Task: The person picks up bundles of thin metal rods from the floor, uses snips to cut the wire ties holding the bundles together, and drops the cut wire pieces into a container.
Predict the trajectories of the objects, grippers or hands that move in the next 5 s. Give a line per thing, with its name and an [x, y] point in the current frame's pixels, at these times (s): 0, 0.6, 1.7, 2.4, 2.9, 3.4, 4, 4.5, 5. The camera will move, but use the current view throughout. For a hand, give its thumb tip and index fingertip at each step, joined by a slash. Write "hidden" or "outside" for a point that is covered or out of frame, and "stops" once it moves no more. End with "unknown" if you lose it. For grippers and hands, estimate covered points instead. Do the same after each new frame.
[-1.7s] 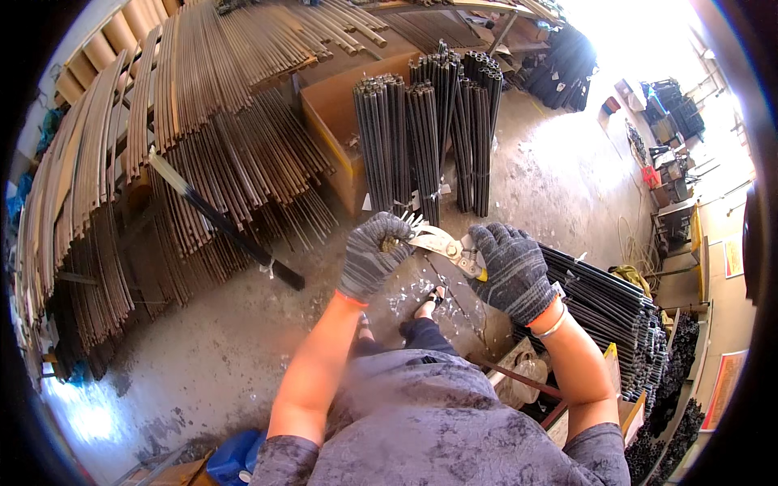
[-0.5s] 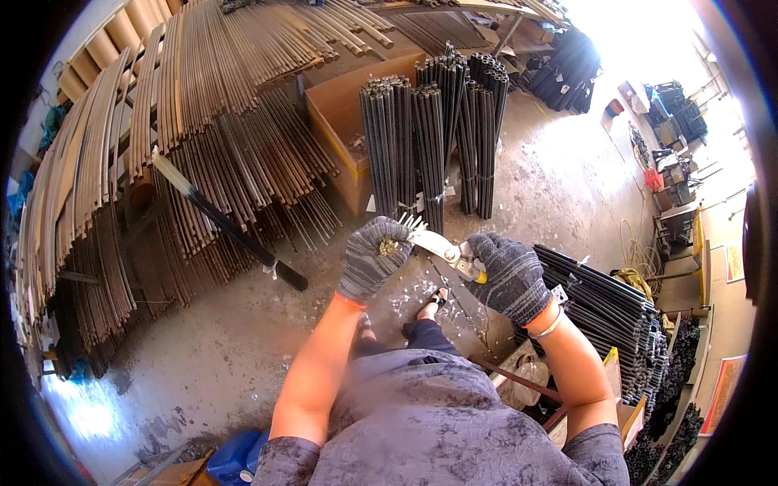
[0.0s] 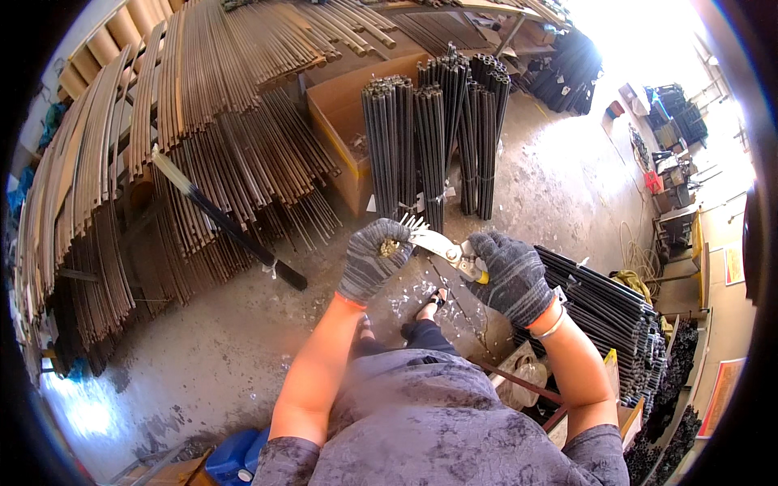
metal snips with yellow handles: [457, 255] [458, 256] [460, 257] [457, 271] [472, 258] [460, 269] [462, 269] [467, 264] [469, 265]
left hand: [408, 246]/[406, 237] [408, 246]/[405, 236] [407, 255]/[405, 244] [416, 257]/[412, 248] [414, 256]/[409, 250] [416, 257]/[410, 246] [412, 254]/[405, 242] [415, 255]/[411, 244] [414, 261]/[413, 247]
right hand: [472, 276]/[474, 247] [469, 279]/[474, 252] [474, 276]/[479, 250] [468, 290]/[476, 262] [476, 281]/[484, 254] [471, 293]/[479, 262] [474, 291]/[480, 264] [479, 287]/[486, 255] [477, 287]/[485, 261]

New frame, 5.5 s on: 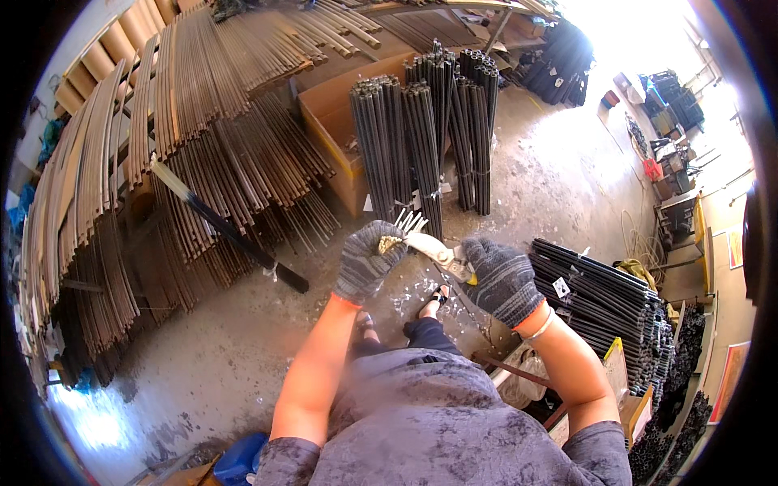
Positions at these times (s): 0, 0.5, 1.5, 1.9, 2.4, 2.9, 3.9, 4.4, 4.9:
metal snips with yellow handles: [449, 259] [448, 256] [445, 250] [448, 245] [439, 245] [438, 243] stops
right hand: [463, 272]/[468, 246] [461, 278]/[468, 242] [465, 265]/[464, 241] [466, 263]/[466, 232] [463, 266]/[459, 226] [460, 259]/[458, 230] [463, 247]/[461, 222] [469, 236]/[463, 210] [468, 252]/[463, 221]

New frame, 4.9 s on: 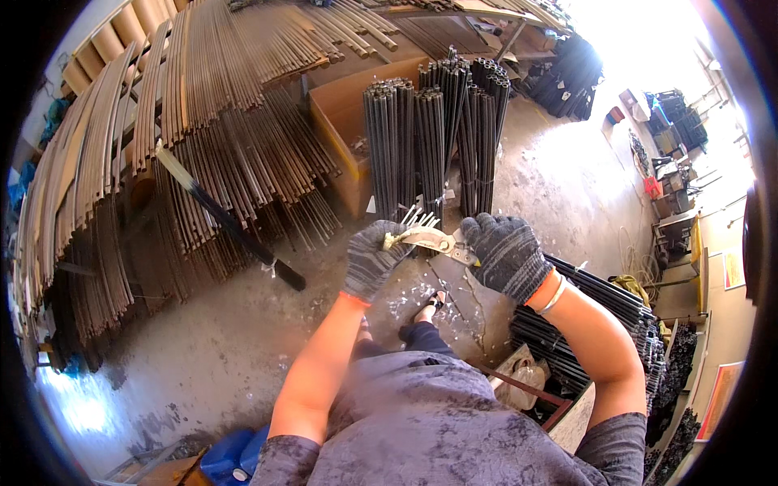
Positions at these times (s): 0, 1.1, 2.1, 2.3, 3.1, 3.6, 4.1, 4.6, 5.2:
metal snips with yellow handles: [449, 247] [452, 240] [449, 240] [458, 238] [452, 242] [446, 246] [447, 250] [475, 223] [455, 244]
right hand: [474, 261]/[472, 230] [472, 253]/[469, 227] [464, 256]/[463, 237] [468, 253]/[469, 234] [470, 262]/[469, 226] [468, 262]/[467, 229] [464, 268]/[466, 241] [475, 243]/[480, 224] [474, 262]/[476, 235]

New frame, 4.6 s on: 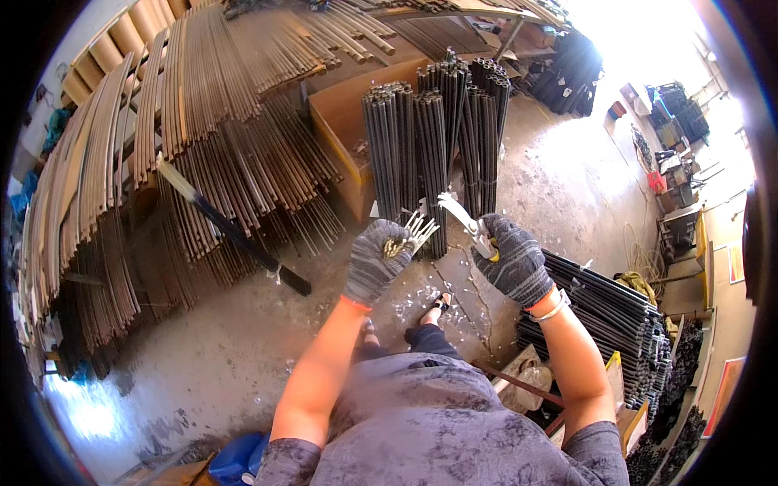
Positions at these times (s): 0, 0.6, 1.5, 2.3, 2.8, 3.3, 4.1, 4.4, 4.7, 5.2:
metal snips with yellow handles: [475, 231] [456, 252] [455, 253] [450, 255] [455, 253] [483, 234] [447, 264] [452, 259] [454, 258] [465, 255]
right hand: [476, 251]/[480, 232] [475, 269]/[477, 242] [473, 264]/[474, 247] [470, 267]/[472, 247] [474, 264]/[479, 247] [471, 269]/[468, 239] [455, 290]/[464, 259] [467, 276]/[472, 254] [468, 274]/[474, 251] [479, 272]/[483, 253]

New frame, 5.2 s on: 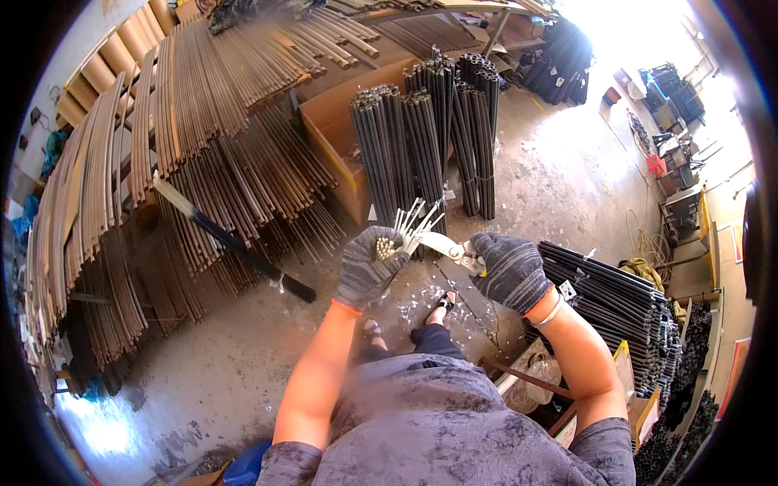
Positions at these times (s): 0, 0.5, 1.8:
metal snips with yellow handles: [459, 254] [453, 262] [443, 260]

